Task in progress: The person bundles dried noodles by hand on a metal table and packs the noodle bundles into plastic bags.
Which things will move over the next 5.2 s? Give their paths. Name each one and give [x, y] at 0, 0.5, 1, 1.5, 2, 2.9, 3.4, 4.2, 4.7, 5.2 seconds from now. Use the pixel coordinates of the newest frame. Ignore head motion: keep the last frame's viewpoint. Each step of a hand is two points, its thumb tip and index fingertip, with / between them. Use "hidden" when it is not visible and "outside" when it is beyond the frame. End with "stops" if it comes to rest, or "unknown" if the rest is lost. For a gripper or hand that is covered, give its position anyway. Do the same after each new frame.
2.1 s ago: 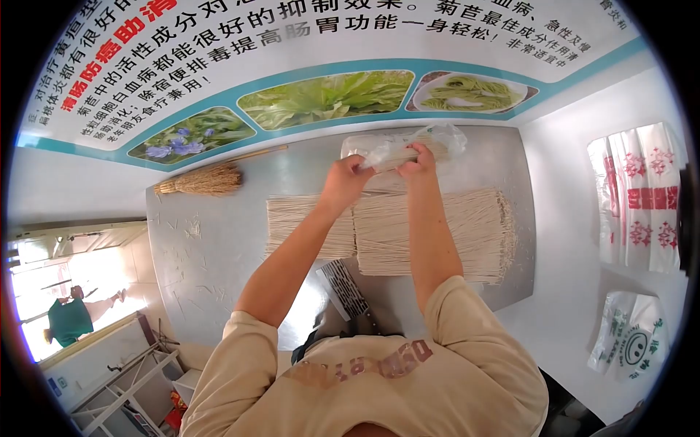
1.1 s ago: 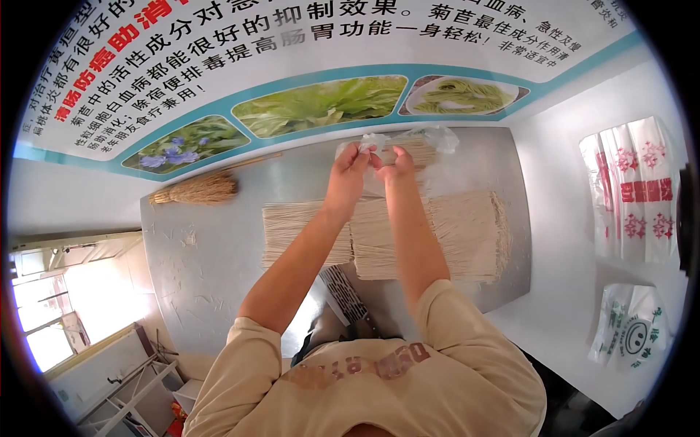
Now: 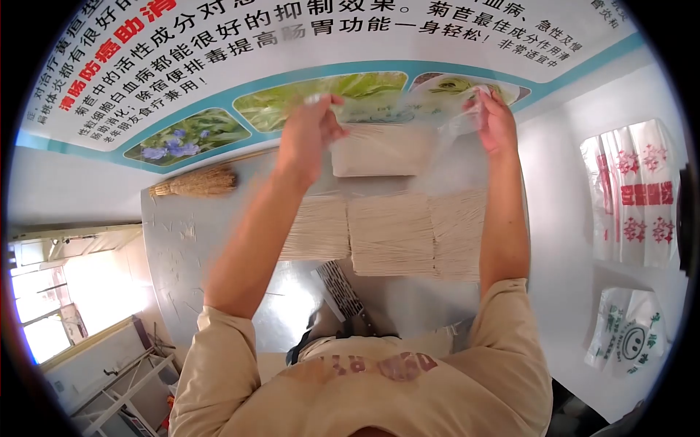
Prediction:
clear plastic bag of noodles: [385, 140] [388, 154] [390, 159] [393, 157] [383, 157] stops
bundle of dried noodles: hidden hidden hidden hidden [305, 251] [304, 232] [311, 258] [286, 288] [287, 303] [283, 323]
left hand: [322, 95]/[339, 101] [328, 138]/[318, 128] [352, 180]/[350, 124] [350, 170]/[358, 128] [296, 277]/[291, 243] [290, 233]/[292, 227] [283, 268]/[287, 255] [294, 310]/[281, 273] [292, 317]/[285, 305] [299, 348]/[300, 348]
right hand: [482, 90]/[475, 86] [467, 145]/[465, 138] [448, 165]/[452, 144] [441, 166]/[448, 129] [366, 318]/[372, 303] [348, 309]/[354, 299] [312, 249]/[309, 246] [272, 295]/[278, 277] [300, 311]/[300, 291] [270, 325]/[266, 322]

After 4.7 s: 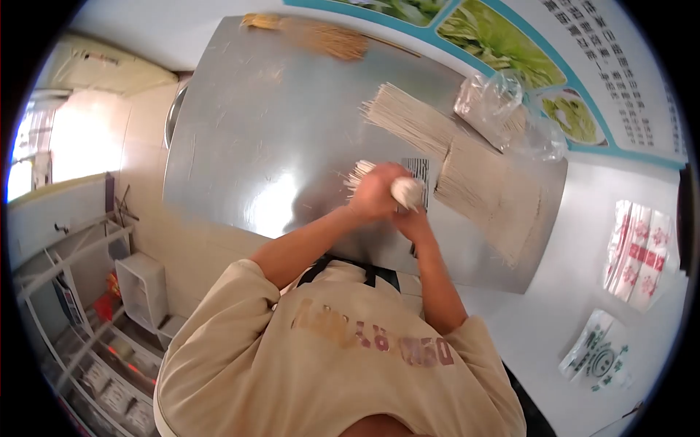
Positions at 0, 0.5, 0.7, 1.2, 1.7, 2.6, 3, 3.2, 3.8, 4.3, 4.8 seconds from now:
bundle of dried noodles: [386, 186] [372, 207] [371, 195] [355, 207] [379, 170] [288, 200] [407, 232] [468, 220] [526, 113] [503, 105] hidden
left hand: [407, 198]/[410, 182] [373, 243]/[376, 243] [346, 231]/[359, 220] [362, 232]/[377, 194] [375, 202]/[374, 133] [289, 249]/[293, 239] [379, 261]/[387, 271] [400, 194]/[431, 216] [382, 198]/[385, 199] [392, 198]/[389, 197] [397, 159]/[406, 125]
right hand: [391, 202]/[398, 182] [369, 200]/[353, 197] [362, 200]/[356, 190] [350, 220]/[346, 200] [368, 166]/[369, 153] [353, 208]/[332, 205] [410, 223]/[405, 211] [462, 215]/[468, 209] [527, 120]/[532, 111] [508, 109]/[506, 95] [450, 219]/[454, 215]

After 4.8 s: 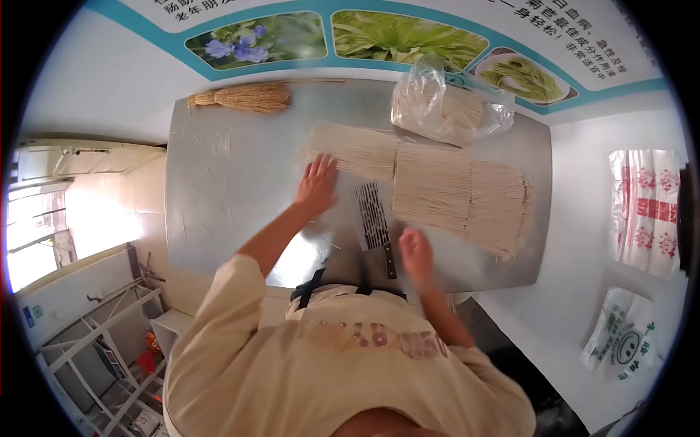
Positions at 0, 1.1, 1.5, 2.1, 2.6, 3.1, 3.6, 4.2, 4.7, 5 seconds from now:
cleaver with striped blade: [374, 221] [357, 221] [369, 223] stops
bundle of dried noodles: [352, 152] [331, 196] [300, 181] [316, 213] [333, 199] [338, 220] [321, 225] [361, 158] [344, 223] [379, 231]
left hand: [337, 193]/[335, 160] [322, 199]/[322, 186] [312, 191]/[307, 194] [304, 219]/[307, 201] [341, 208]/[340, 193] [336, 247]/[344, 247] [321, 238]/[335, 200] [340, 203]/[325, 181] [338, 255]/[345, 256] [363, 270]/[366, 267]
right hand: [403, 238]/[408, 232] [362, 249]/[364, 238] [379, 252]/[380, 241] [300, 207]/[303, 210] [324, 212]/[320, 193] [332, 191]/[318, 203] [311, 228]/[308, 215] [354, 141]/[350, 148] [382, 214]/[333, 223] [382, 210]/[375, 214]

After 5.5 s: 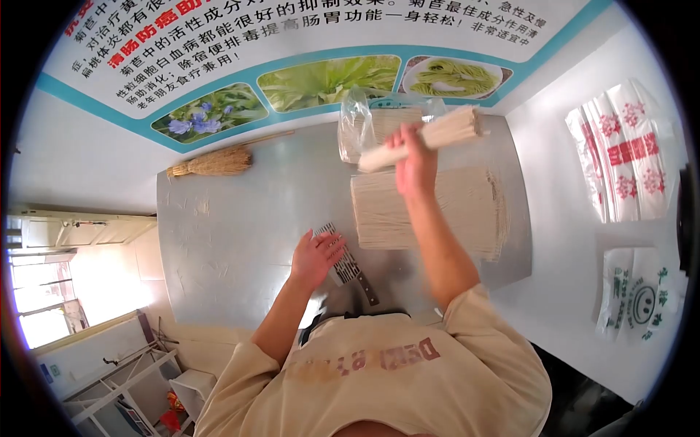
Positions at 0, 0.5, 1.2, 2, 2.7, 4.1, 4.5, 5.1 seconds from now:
cleaver with striped blade: [345, 262] [345, 262] [345, 262] [412, 296] [422, 254] stops
bundle of dried noodles: [419, 139] [394, 120] hidden hidden hidden hidden hidden hidden
bundle of dried noodles: hidden hidden hidden [397, 234] [402, 206] [449, 218] [326, 277] [328, 270]
left hand: [312, 231]/[328, 236] [309, 253]/[318, 252] [292, 258]/[299, 256] [376, 257]/[379, 228] [379, 209]/[384, 199] [396, 238]/[381, 204] [346, 275]/[325, 261] [337, 267]/[327, 259]
right hand: [408, 124]/[411, 135] [399, 121]/[402, 114] [392, 198]/[392, 197] [420, 321]/[421, 319] [437, 275]/[437, 270] [429, 220]/[433, 213] [324, 276]/[320, 262] [329, 280]/[323, 253]

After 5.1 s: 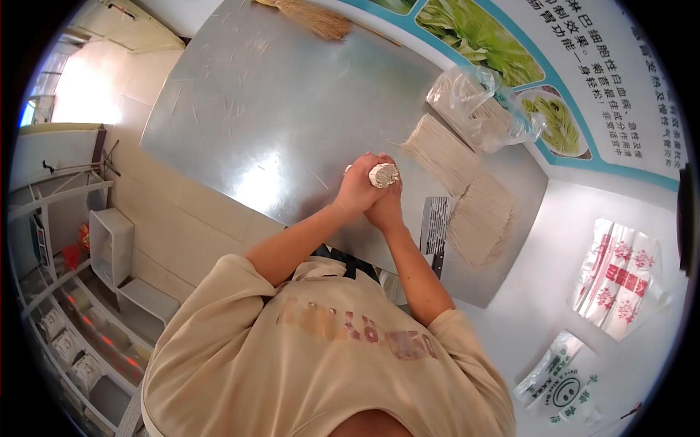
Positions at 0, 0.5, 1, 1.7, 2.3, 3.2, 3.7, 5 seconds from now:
bundle of dried noodles: [377, 176] [377, 197] [368, 180] [368, 166] [400, 122] [435, 198] [539, 171] hidden
left hand: [388, 179]/[386, 165] [394, 228]/[398, 226] [340, 232]/[351, 217] [365, 193]/[393, 151] [372, 170]/[363, 149] [362, 177]/[389, 202] [396, 145]/[403, 153] [500, 63]/[498, 68]
right hand: [361, 187]/[378, 158] [426, 185]/[390, 195] [356, 182]/[352, 171] [347, 182]/[348, 165] [397, 105]/[393, 104] [429, 184]/[432, 176] [546, 161]/[548, 159] [542, 126]/[557, 121]

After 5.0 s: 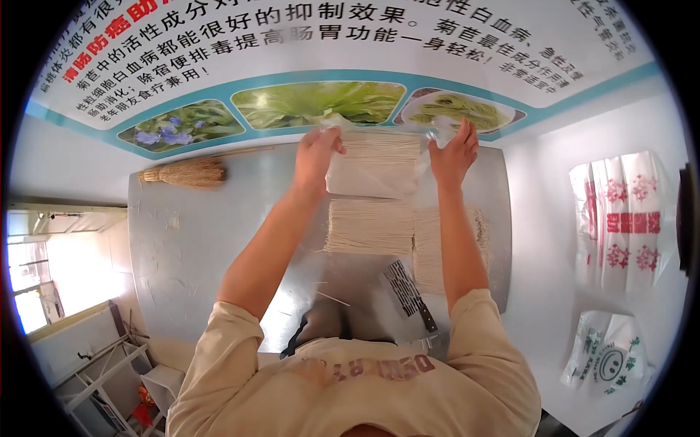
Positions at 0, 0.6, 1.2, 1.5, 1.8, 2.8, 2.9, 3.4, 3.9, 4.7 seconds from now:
clear plastic bag of noodles: [377, 162] [370, 158] [342, 167] [342, 161] [346, 161] stops
cleaver with striped blade: [406, 292] [406, 292] [406, 292] [406, 292] [406, 292] [395, 305] [390, 307] [374, 297] [373, 296] [359, 315]
bundle of dried noodles: [370, 226] [370, 226] [370, 226] [370, 226] [375, 226] [355, 275] [355, 275] [355, 274] [310, 292] [305, 282]
left hand: [337, 130]/[337, 140] [289, 88]/[290, 105] [275, 140]/[269, 139] [359, 271]/[370, 237] [359, 247]/[369, 202] [343, 289]/[341, 276] [342, 289]/[340, 276] [345, 286]/[339, 272] [320, 310]/[324, 305] [320, 294]/[299, 268]
right hand: [441, 139]/[455, 120] [486, 91]/[490, 106] [432, 105]/[437, 116] [425, 97]/[421, 103] [437, 112]/[424, 110] [402, 327]/[411, 312] [393, 332]/[403, 316] [385, 307]/[383, 295] [374, 293]/[376, 280] [296, 298]/[298, 275]

